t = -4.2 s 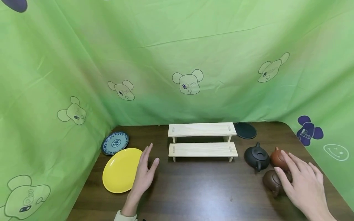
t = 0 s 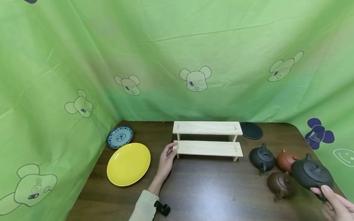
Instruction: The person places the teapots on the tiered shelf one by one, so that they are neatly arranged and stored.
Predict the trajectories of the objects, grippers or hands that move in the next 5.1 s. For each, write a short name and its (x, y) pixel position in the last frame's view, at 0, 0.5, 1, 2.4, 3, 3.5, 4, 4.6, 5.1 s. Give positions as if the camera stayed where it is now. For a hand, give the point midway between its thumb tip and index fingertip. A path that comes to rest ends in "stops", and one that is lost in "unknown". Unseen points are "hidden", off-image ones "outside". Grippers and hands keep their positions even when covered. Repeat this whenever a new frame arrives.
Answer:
black clay teapot: (311, 174) (277, 160) (254, 152) (211, 135) (201, 130) (195, 127) (191, 125) stops
right hand: (325, 189) (287, 173) (262, 166) (215, 146) (204, 138) (197, 134) (192, 131) (190, 128) (189, 129)

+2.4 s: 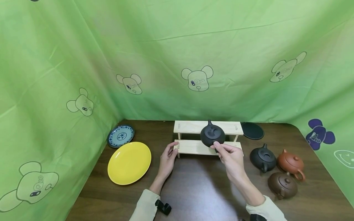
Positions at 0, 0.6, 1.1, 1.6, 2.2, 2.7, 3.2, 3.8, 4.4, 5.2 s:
black clay teapot: (212, 135) (202, 129) (196, 127) (192, 125) stops
right hand: (216, 146) (205, 137) (198, 134) (193, 131) (191, 128) (191, 128) (194, 131) (201, 132) (209, 137) (221, 143)

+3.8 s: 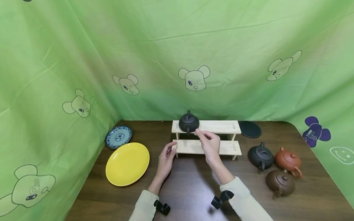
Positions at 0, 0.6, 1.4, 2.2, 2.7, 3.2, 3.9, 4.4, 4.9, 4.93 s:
right hand: (198, 132) (207, 136) (219, 142) (239, 147) (252, 151) (269, 156) (296, 164) (305, 167) (309, 172) (309, 172)

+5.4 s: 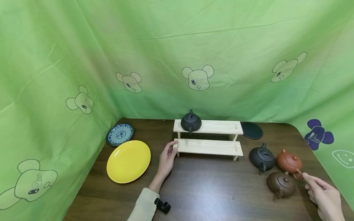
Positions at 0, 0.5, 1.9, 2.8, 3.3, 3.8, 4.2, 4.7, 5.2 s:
red-orange clay teapot: (289, 162) (289, 162) (292, 162) (304, 157) (303, 152) (292, 149) (278, 147) (265, 142) (256, 137)
right hand: (308, 177) (305, 175) (305, 174) (313, 169) (312, 163) (301, 159) (286, 157) (273, 153) (262, 148)

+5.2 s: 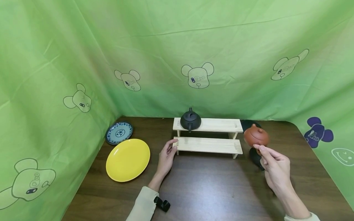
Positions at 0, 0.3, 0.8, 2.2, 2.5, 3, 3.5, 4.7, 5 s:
red-orange clay teapot: (256, 136) (251, 133) (243, 128) (228, 121) stops
right hand: (262, 147) (257, 143) (248, 136) (231, 128) (230, 129) (231, 130) (233, 131) (245, 140) (250, 146)

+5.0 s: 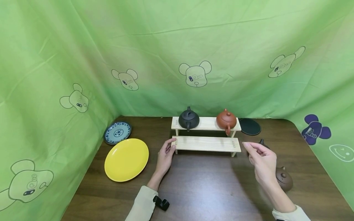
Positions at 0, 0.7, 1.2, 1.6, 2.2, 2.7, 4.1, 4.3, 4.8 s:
right hand: (248, 144) (257, 160) (264, 171) (271, 178) (283, 191) (283, 193) (288, 187) (289, 186) (290, 185)

